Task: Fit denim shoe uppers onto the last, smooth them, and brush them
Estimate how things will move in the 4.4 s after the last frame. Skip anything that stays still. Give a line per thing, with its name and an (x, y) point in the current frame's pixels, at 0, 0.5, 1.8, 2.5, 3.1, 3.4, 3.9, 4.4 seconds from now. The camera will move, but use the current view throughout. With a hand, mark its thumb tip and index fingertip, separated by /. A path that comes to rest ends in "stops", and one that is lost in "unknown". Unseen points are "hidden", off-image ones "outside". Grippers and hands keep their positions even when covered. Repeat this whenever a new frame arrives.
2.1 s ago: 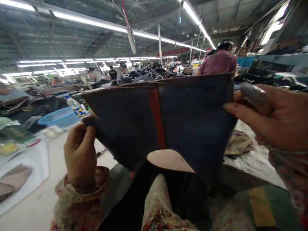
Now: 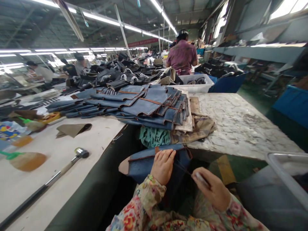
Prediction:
blue denim shoe upper with brown trim: (156, 168) (156, 167) (159, 166) (158, 164) (156, 166) (158, 168) (158, 174) (158, 176)
small gray metal hand tool: (203, 180) hidden (195, 162) (191, 152) (176, 154) (163, 156) (161, 159) (160, 160)
left hand: (172, 162)/(176, 152) (167, 163)/(173, 153) (174, 155)/(175, 156) (186, 157)/(185, 150) (171, 162)/(173, 153) (159, 165)/(161, 156) (153, 169)/(154, 158) (153, 169)/(154, 160)

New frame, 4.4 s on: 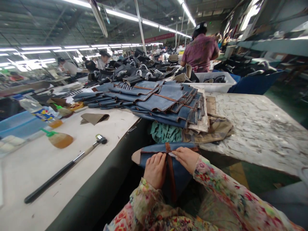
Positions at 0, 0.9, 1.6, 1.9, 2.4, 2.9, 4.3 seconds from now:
small gray metal hand tool: (173, 155) (169, 153) (173, 155) (172, 154) (175, 149) (162, 154) (167, 155)
left hand: (165, 162)/(166, 154) (167, 160)/(169, 154) (165, 162)/(169, 153) (166, 161)/(170, 153) (160, 162)/(164, 154) (155, 162)/(159, 153) (73, 168)/(69, 162)
right hand: (176, 157)/(171, 153) (173, 155)/(168, 151) (176, 158)/(172, 152) (175, 157)/(170, 152) (177, 152)/(172, 147) (165, 158)/(160, 154) (172, 157)/(165, 154)

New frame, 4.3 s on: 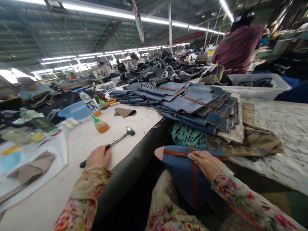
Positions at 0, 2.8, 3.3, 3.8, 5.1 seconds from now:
blue denim shoe upper with brown trim: (193, 173) (196, 170) (197, 169) (198, 169) (195, 171)
hammer with black handle: (109, 146) (173, 171) (181, 174) (187, 172) hidden
small gray metal hand tool: (192, 157) (212, 166) (216, 169) (222, 172) (218, 169)
left hand: (111, 149)/(108, 144) (177, 174)/(174, 179) (186, 173)/(181, 178) (192, 173)/(187, 178) unknown
right hand: (197, 161)/(189, 155) (218, 173)/(210, 163) (223, 177)/(215, 165) (228, 182)/(221, 169) (224, 177)/(217, 166)

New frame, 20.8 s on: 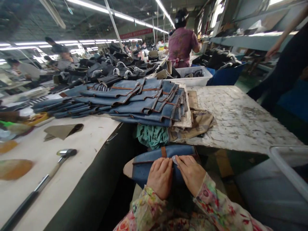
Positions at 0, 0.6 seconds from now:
blue denim shoe upper with brown trim: (165, 167) (166, 174)
left hand: (171, 170)/(173, 160) (161, 179)/(163, 166)

